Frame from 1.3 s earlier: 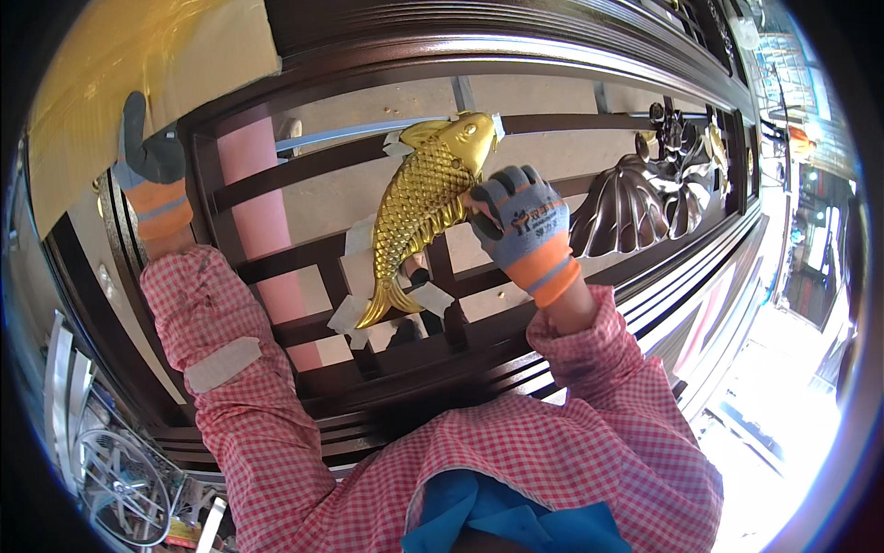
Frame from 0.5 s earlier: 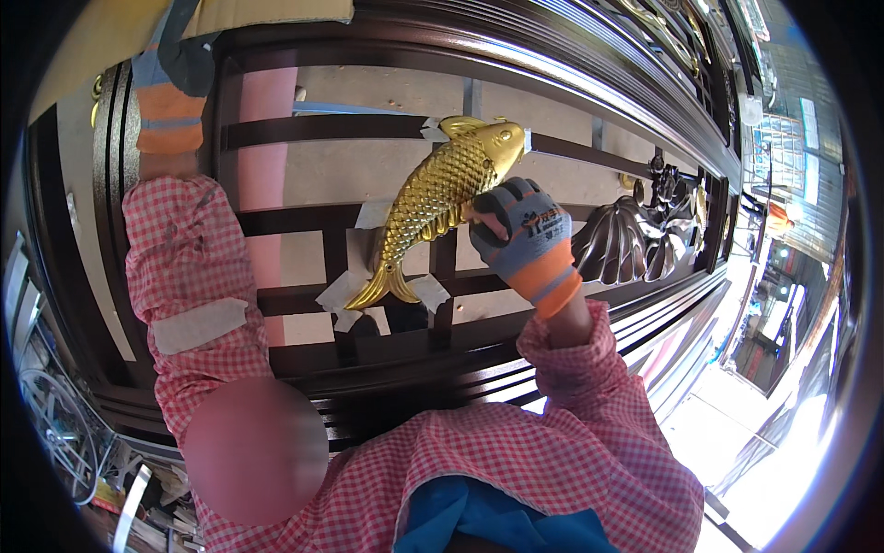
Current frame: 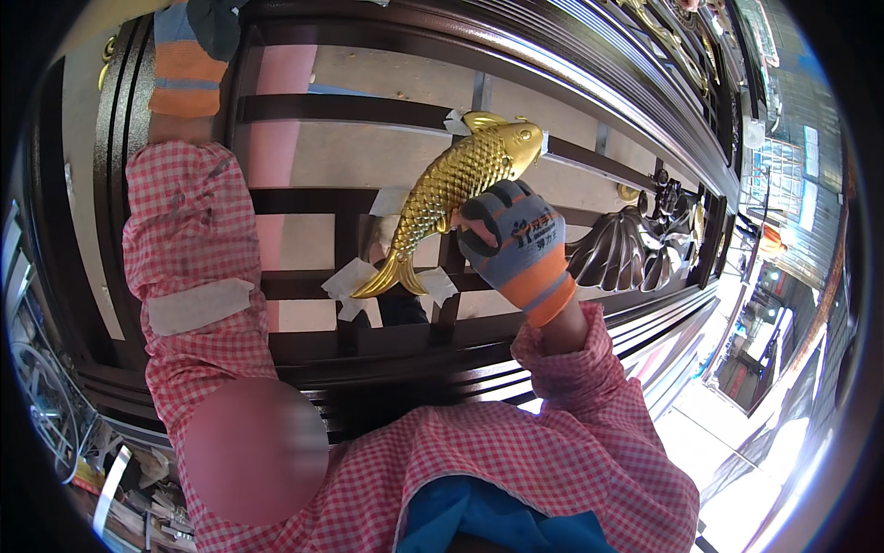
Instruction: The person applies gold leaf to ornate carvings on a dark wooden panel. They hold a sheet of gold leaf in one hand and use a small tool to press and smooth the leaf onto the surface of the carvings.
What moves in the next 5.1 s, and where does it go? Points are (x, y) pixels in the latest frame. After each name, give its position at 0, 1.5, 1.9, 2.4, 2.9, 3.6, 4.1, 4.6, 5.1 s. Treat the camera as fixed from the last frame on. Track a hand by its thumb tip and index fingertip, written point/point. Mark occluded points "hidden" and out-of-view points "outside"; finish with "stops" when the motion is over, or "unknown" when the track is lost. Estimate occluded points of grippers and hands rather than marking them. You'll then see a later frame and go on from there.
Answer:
gold-coated cardboard sheet: (97, 17) (259, 358) (413, 434) (365, 358) (207, 269) (101, 164) (88, 149) (88, 154) (88, 165)
small pink sponge applicator: (471, 224) (665, 437) (583, 453) (546, 370) (485, 293) (518, 174) (483, 178) (469, 183) (482, 135)
left hand: outside (315, 422)/(290, 417) (435, 466)/(437, 472) (425, 440)/(419, 431) (292, 362)/(271, 350) (172, 236)/(135, 221) (159, 183)/(126, 179) stops
right hand: (462, 227)/(467, 213) (650, 441)/(681, 435) (576, 454)/(590, 452) (537, 386)/(541, 377) (490, 301)/(485, 290) (506, 186)/(508, 172) (477, 189)/(480, 173) (472, 186)/(469, 172) (470, 140)/(478, 120)

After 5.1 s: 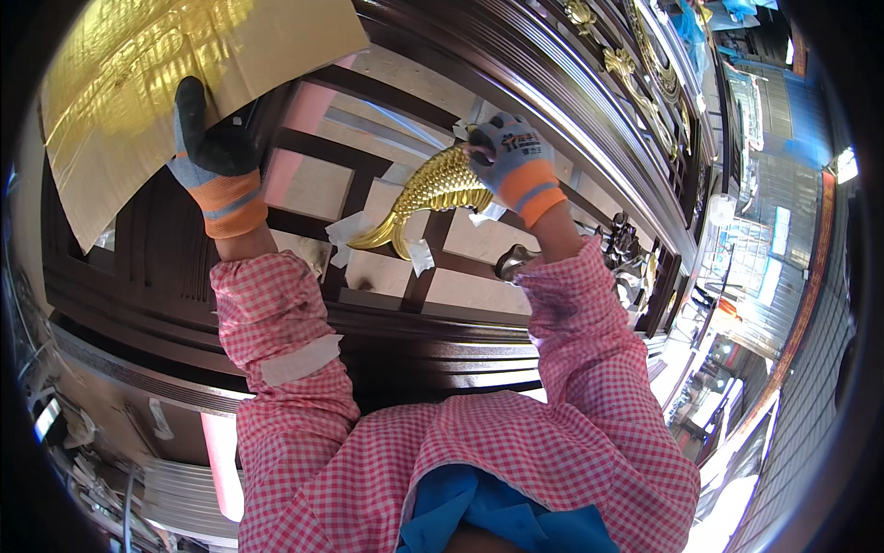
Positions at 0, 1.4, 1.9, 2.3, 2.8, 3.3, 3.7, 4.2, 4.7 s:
small pink sponge applicator: (477, 149) (447, 198) (433, 201) (430, 197) (425, 198) (461, 197) (453, 192) (464, 190) (471, 190)
right hand: (467, 151)/(476, 138) (452, 204)/(454, 189) (440, 206)/(436, 193) (435, 203)/(433, 189) (431, 208)/(428, 193) (464, 202)/(462, 183) (454, 195)/(457, 184) (469, 192)/(469, 183) (476, 190)/(479, 184)

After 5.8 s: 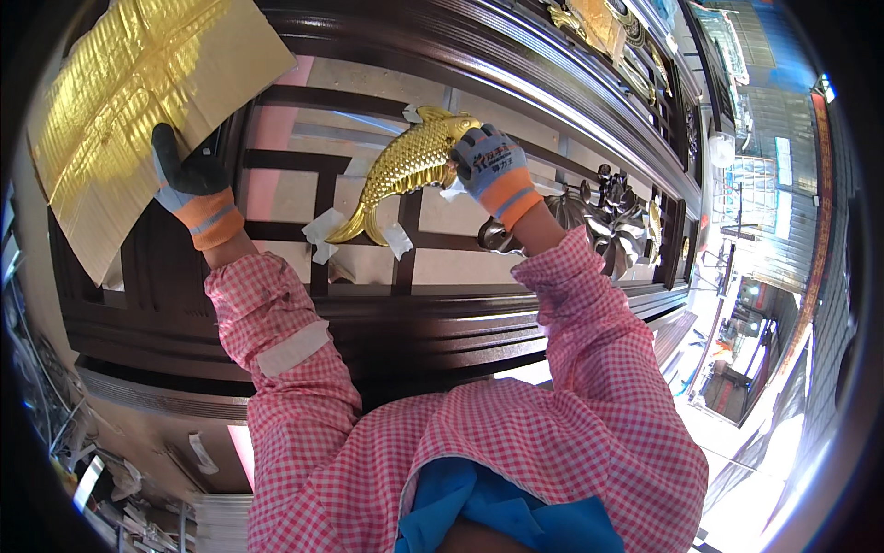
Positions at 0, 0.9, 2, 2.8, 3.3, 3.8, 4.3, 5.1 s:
gold-coated cardboard sheet: (142, 101) (84, 214) (57, 248) (123, 140) (229, 220) (236, 165) (186, 192) (243, 373)
small pink sponge applicator: (453, 165) (665, 284) (473, 167) (544, 246) (605, 310) (624, 321) (615, 346) (627, 358)
left hand: (193, 130)/(166, 125) (148, 266)/(121, 252) (135, 330)/(94, 345) (177, 263)/(135, 266) (288, 330)/(247, 335) (307, 291)/(252, 273) (262, 294)/(214, 280) (332, 388)/(293, 393)
right hand: (455, 161)/(458, 153) (675, 294)/(663, 268) (471, 166)/(479, 159) (541, 263)/(551, 243) (617, 310)/(604, 300) (638, 321)/(621, 312) (629, 345)/(614, 332) (631, 368)/(625, 354)

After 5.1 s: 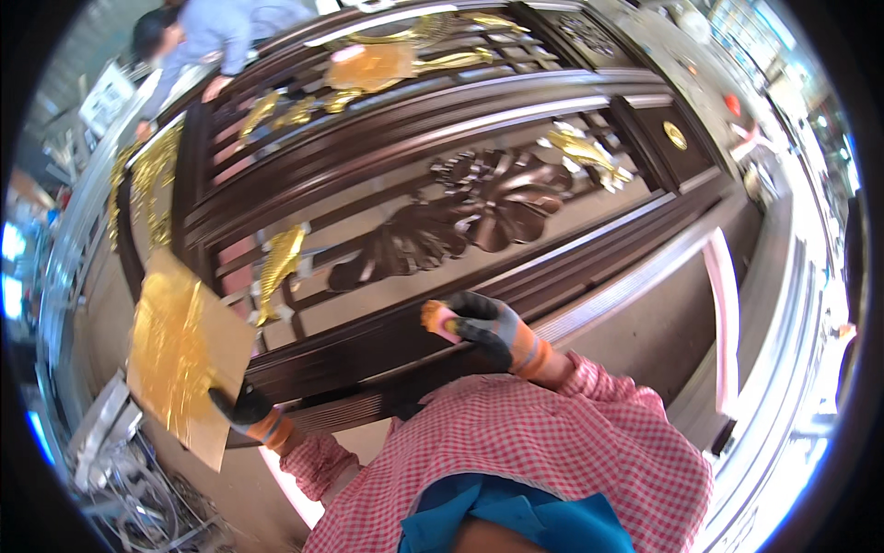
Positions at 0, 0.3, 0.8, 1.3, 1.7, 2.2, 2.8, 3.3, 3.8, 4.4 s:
gold-coated cardboard sheet: (184, 357) (217, 333) (247, 306) (254, 284) (263, 285) (283, 286) (365, 237) (274, 301) (250, 345) (380, 246)
small pink sponge applicator: (441, 319) (512, 290) (551, 261) (529, 270) (514, 273) (501, 246) (512, 193) (534, 151) (521, 140) (461, 184)
left hand: (231, 379)/(214, 378) (266, 365)/(243, 364) (300, 348)/(276, 346) (305, 323)/(280, 322) (311, 326)/(287, 326) (331, 334)/(305, 331) (399, 303)/(382, 288) (312, 351)/(297, 346) (308, 381)/(283, 385) (416, 314)/(409, 297)
right hand: (455, 327)/(443, 316) (523, 291)/(508, 284) (563, 260)/(545, 253) (542, 264)/(527, 265) (525, 271)/(509, 268) (510, 241)/(495, 239) (522, 202)/(513, 189) (537, 163)/(531, 151) (521, 162)/(517, 141) (472, 190)/(462, 172)

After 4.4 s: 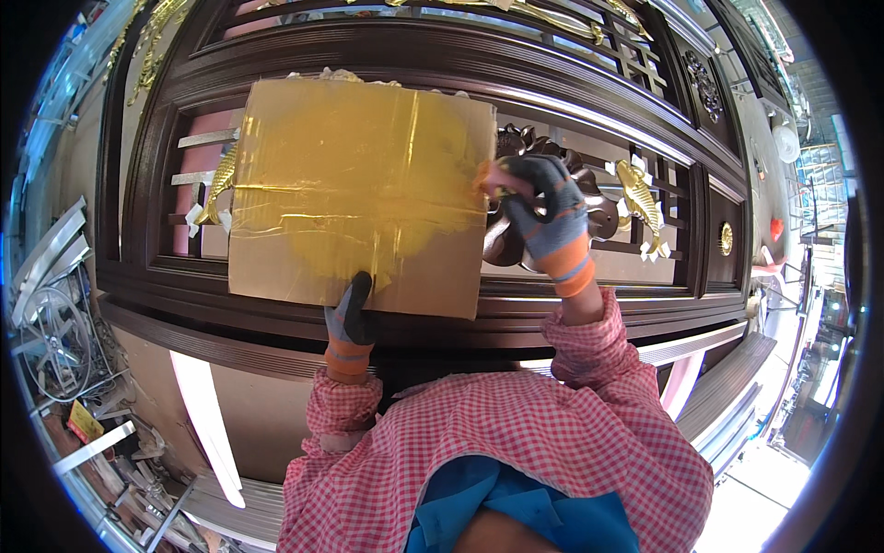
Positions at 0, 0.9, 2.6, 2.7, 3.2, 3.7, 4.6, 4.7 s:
gold-coated cardboard sheet: (362, 194) (365, 179) (277, 69) stops
small pink sponge applicator: (500, 180) (437, 204) (486, 128) (484, 126) (483, 126) (490, 131) (501, 114) (496, 118)
left hand: (368, 293)/(368, 273) (375, 279)/(366, 257) (309, 86)/(281, 78) stops
right hand: (509, 195)/(511, 167) (441, 209)/(438, 190) (483, 136)/(481, 129) (483, 132)/(480, 125) (478, 132)/(477, 127) (487, 135)/(490, 127) (496, 122)/(497, 109) (487, 126)/(490, 113)

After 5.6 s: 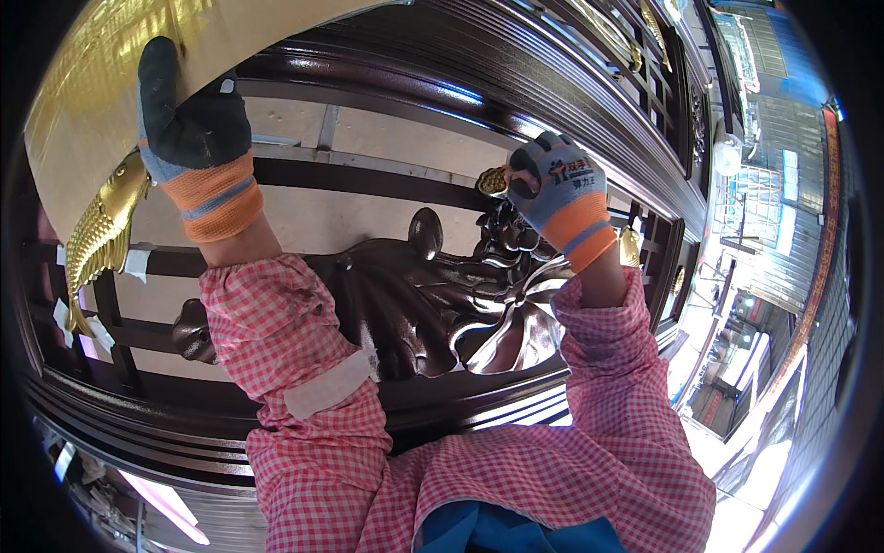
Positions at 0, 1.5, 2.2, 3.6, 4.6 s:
gold-coated cardboard sheet: (148, 39) outside outside outside outside
small pink sponge applicator: (518, 178) (515, 232) (511, 234) (546, 234) (512, 247)
left hand: (222, 56)/(173, 41) (208, 71)/(163, 52) (202, 70)/(161, 55) (210, 70)/(173, 48) (200, 68)/(172, 47)
right hand: (504, 182)/(515, 163) (511, 241)/(518, 219) (503, 238)/(513, 217) (531, 244)/(545, 223) (499, 257)/(509, 236)

